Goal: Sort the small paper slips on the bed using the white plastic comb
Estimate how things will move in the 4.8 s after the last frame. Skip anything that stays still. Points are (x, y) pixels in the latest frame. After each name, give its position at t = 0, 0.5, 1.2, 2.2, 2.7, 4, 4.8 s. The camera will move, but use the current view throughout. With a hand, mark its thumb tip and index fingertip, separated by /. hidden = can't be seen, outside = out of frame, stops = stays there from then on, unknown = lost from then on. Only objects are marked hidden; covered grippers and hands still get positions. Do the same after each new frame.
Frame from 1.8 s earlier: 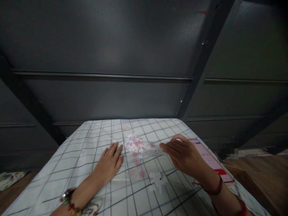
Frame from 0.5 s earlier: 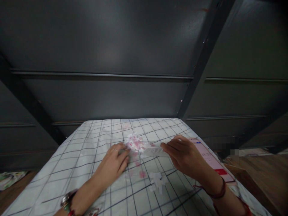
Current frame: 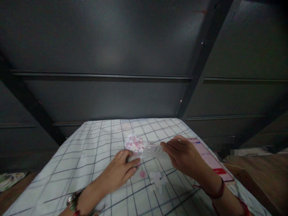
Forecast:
white plastic comb: (152, 151) (150, 152) (151, 152) (156, 147) (150, 151) (146, 155) (156, 152)
left hand: (136, 168)/(142, 161) (135, 168)/(141, 163) (135, 169)/(142, 163) (131, 161)/(135, 151) (123, 155)/(121, 146) stops
right hand: (167, 148)/(159, 147) (168, 148)/(158, 146) (168, 148)/(159, 147) (172, 144)/(163, 144) (166, 149)/(157, 147) (160, 151)/(153, 153) (169, 146)/(164, 148)

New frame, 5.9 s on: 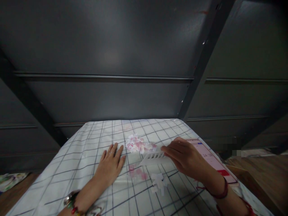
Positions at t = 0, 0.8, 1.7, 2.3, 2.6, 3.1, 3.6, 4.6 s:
white plastic comb: (153, 157) (154, 155) (158, 154) (154, 159) (160, 155) (158, 154) (160, 150) (166, 143)
left hand: (124, 156)/(123, 147) (124, 157)/(122, 147) (124, 157)/(122, 147) (120, 154)/(119, 147) (116, 153)/(115, 145) (116, 153)/(114, 145) (116, 152)/(116, 144) (122, 155)/(123, 147)
right hand: (167, 152)/(161, 151) (168, 152)/(161, 151) (172, 151)/(164, 149) (168, 153)/(162, 153) (172, 148)/(167, 151) (171, 148)/(165, 150) (173, 145)/(167, 145) (177, 139)/(171, 138)

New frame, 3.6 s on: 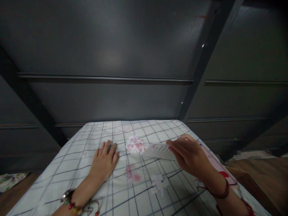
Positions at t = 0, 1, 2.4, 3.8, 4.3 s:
white plastic comb: (159, 151) (165, 144) (166, 153) (160, 154) (166, 153)
small bunch of white paper slips: hidden hidden (150, 150) (147, 157) (151, 167)
left hand: (117, 153)/(116, 145) (122, 156)/(123, 147) stops
right hand: (172, 146)/(166, 146) (177, 140)/(171, 140) (177, 146)/(173, 149) (173, 149)/(166, 149) (177, 147)/(171, 147)

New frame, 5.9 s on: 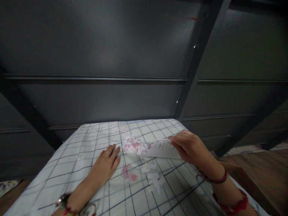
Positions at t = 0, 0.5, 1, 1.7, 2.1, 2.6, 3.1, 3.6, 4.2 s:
white plastic comb: (163, 149) (162, 153) (159, 149) (148, 154) (145, 158) (163, 145) (165, 148) (157, 154) (149, 159)
right hand: (172, 142)/(169, 145) (171, 144)/(169, 148) (171, 142)/(166, 144) (163, 150)/(155, 150) (161, 153)/(153, 154) (173, 141)/(169, 142) (174, 142)/(172, 146) (166, 148)/(164, 152) (163, 153)/(157, 155)

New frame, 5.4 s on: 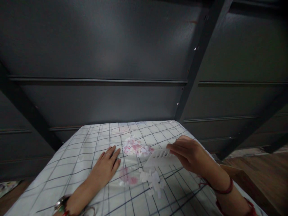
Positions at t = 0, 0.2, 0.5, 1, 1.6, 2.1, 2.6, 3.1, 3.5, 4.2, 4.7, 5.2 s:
white plastic comb: (161, 158) (158, 149) (151, 152) (151, 155) (151, 156) (150, 155) (151, 152) (149, 154) (147, 154) (148, 152) (148, 153) (147, 157)
right hand: (172, 149)/(166, 151) (171, 145)/(165, 146) (166, 150)/(157, 151) (166, 152)/(157, 151) (165, 153)/(158, 152) (167, 152)/(158, 152) (166, 150)/(157, 150) (163, 152)/(156, 153) (162, 151)/(155, 152) (163, 151)/(155, 150) (161, 151)/(154, 151) (164, 153)/(155, 153)

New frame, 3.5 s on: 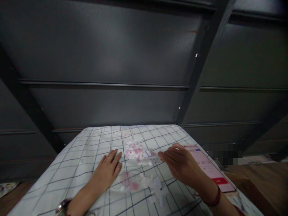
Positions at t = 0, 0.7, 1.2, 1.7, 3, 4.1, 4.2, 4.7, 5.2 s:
white plastic comb: (150, 159) (151, 157) (151, 158) (150, 162) (154, 164) (160, 155) (162, 150) (165, 152) (164, 153)
small bunch of white paper slips: (148, 181) (148, 181) (148, 181) (148, 181) (149, 182) (153, 185) stops
right hand: (165, 157)/(158, 157) (166, 156)/(158, 155) (164, 156)/(157, 156) (167, 158)/(158, 158) (169, 156)/(163, 160) (175, 146)/(169, 152) (178, 145)/(169, 147) (182, 147)/(169, 147) (180, 147)/(171, 150)

